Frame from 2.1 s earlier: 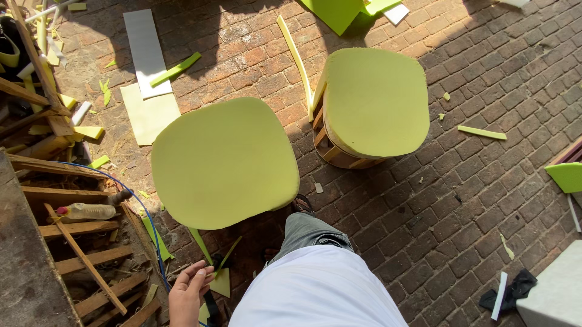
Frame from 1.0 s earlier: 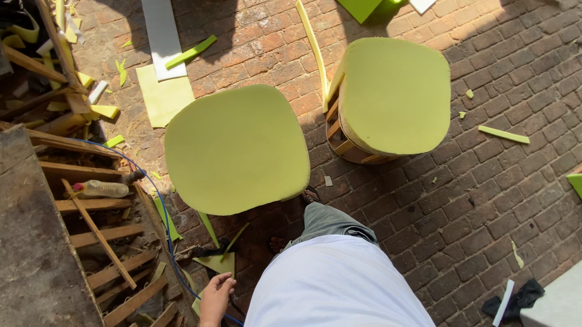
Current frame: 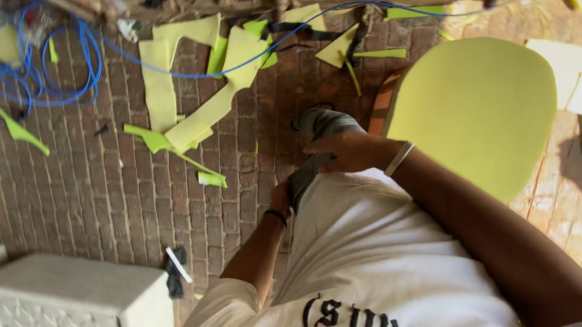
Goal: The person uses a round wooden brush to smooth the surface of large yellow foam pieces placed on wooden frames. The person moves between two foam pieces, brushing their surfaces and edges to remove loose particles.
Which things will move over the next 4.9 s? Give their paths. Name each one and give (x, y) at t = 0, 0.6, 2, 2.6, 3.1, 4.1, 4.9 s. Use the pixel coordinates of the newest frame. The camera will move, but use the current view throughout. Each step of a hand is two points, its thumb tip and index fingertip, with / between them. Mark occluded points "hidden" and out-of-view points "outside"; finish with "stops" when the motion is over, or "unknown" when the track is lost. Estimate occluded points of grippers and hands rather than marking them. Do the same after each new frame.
left hand: (287, 179)/(295, 182) (270, 200)/(273, 201) (296, 201)/(302, 198) (283, 185)/(290, 183) (271, 192)/(275, 195) (293, 167)/(307, 180) (371, 106)/(376, 106)
right hand: (327, 173)/(310, 153) (309, 157)/(309, 155) (305, 157)/(312, 159) (305, 158)/(311, 160) (303, 157)/(303, 155) (307, 154)/(310, 153) (508, 171)/(496, 168)

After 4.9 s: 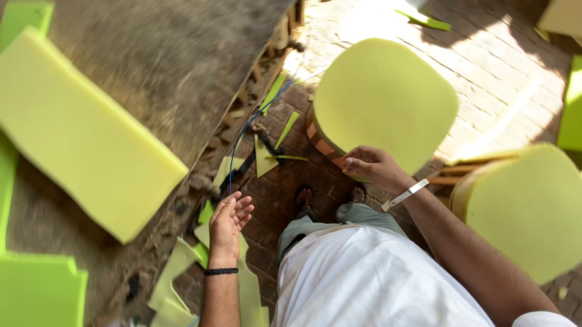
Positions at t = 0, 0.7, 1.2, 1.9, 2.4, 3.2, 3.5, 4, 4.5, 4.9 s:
left hand: (230, 200)/(238, 195) (311, 134)/(318, 134) (306, 114)/(312, 112) (417, 44)/(416, 48) outside outside outside outside (141, 42)/(175, 44) (110, 80)/(135, 76)
right hand: (350, 161)/(346, 162) (406, 148)/(398, 148) (424, 115)/(415, 118) (528, 52)/(514, 67) outside outside/(575, 1) outside outside (206, 55)/(198, 70) (169, 89)/(167, 105)

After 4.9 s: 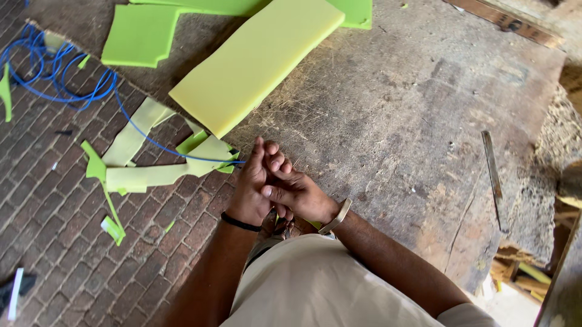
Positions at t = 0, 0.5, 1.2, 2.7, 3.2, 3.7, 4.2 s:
thick rectangular yellow foam slab: (257, 62) (257, 62) (257, 62) (257, 62) (257, 62) (289, 74) outside
left hand: (254, 136)/(271, 152) (186, 153)/(206, 153) (177, 143)/(195, 154) (231, 148)/(243, 145) (225, 122)/(231, 124) (217, 99)/(224, 101) (148, 51)/(149, 48)
right hand: (266, 190)/(257, 184) (211, 181)/(202, 163) (195, 177)/(189, 167) (295, 126)/(291, 126) (297, 126)/(308, 135) (301, 118)/(306, 126) (224, 25)/(222, 32)

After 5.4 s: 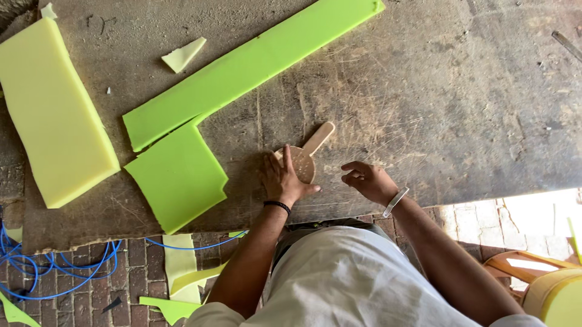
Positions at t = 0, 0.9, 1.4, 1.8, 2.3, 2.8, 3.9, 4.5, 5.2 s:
round wooden paddle brush: (299, 163) (535, 222) outside outside outside outside outside outside outside
left hand: (315, 190)/(282, 145) (428, 201)/(514, 192) (453, 320)/outside outside outside outside outside outside outside
right hand: (345, 178)/(343, 169) (471, 239)/(473, 227) outside outside outside outside outside outside outside

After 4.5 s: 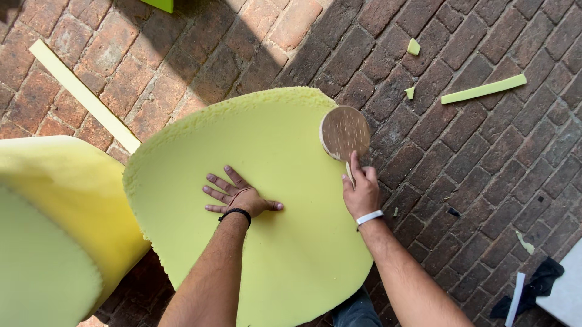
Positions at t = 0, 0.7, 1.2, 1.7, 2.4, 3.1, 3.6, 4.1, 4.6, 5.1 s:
round wooden paddle brush: (346, 137) (375, 147) (298, 96) (221, 108) (202, 120) (194, 110) (135, 207) (113, 177) (133, 206) (127, 188)
left hand: (282, 205)/(223, 167) (287, 205)/(227, 170) (289, 206)/(229, 170) (293, 205)/(236, 168) (286, 215)/(248, 166) (254, 235)/(202, 201) (251, 239)/(207, 200) (244, 229)/(210, 204) (244, 230)/(215, 202) (246, 228)/(218, 200)
right hand: (343, 178)/(353, 151) (371, 181)/(382, 163) (315, 129)/(315, 106) (251, 129)/(240, 109) (235, 142)/(223, 125) (219, 127)/(219, 119) (169, 208)/(149, 193) (150, 182)/(131, 179) (165, 191)/(143, 191) (156, 180)/(140, 176)

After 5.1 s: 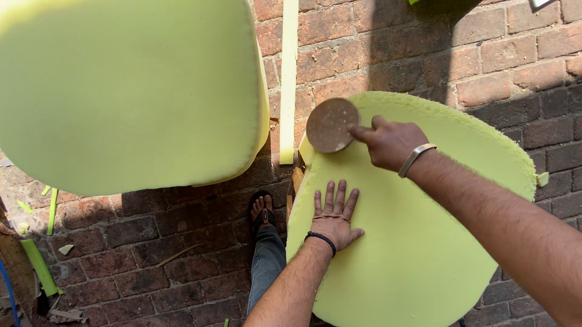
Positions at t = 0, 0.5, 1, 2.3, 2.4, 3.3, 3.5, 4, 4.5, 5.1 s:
round wooden paddle brush: (334, 126) (355, 96) (320, 143) (324, 147) (329, 133) (341, 98) (316, 144) (356, 96) (347, 99) (421, 94)
left hand: (361, 232)/(356, 191) (360, 234)/(356, 191) (359, 233)/(357, 188) (359, 234)/(361, 189) (359, 235)/(361, 189) (358, 235)/(360, 189) (359, 234)/(359, 188) (358, 235)/(357, 188) (353, 235)/(353, 188) (381, 212)/(373, 146)
right hand: (375, 146)/(355, 128) (372, 135)/(358, 103) (353, 156)/(335, 144) (368, 153)/(343, 145) (366, 143)/(347, 133) (368, 122)/(352, 102) (359, 156)/(334, 144) (391, 120)/(375, 104) (378, 125)/(364, 108) (442, 129)/(432, 110)

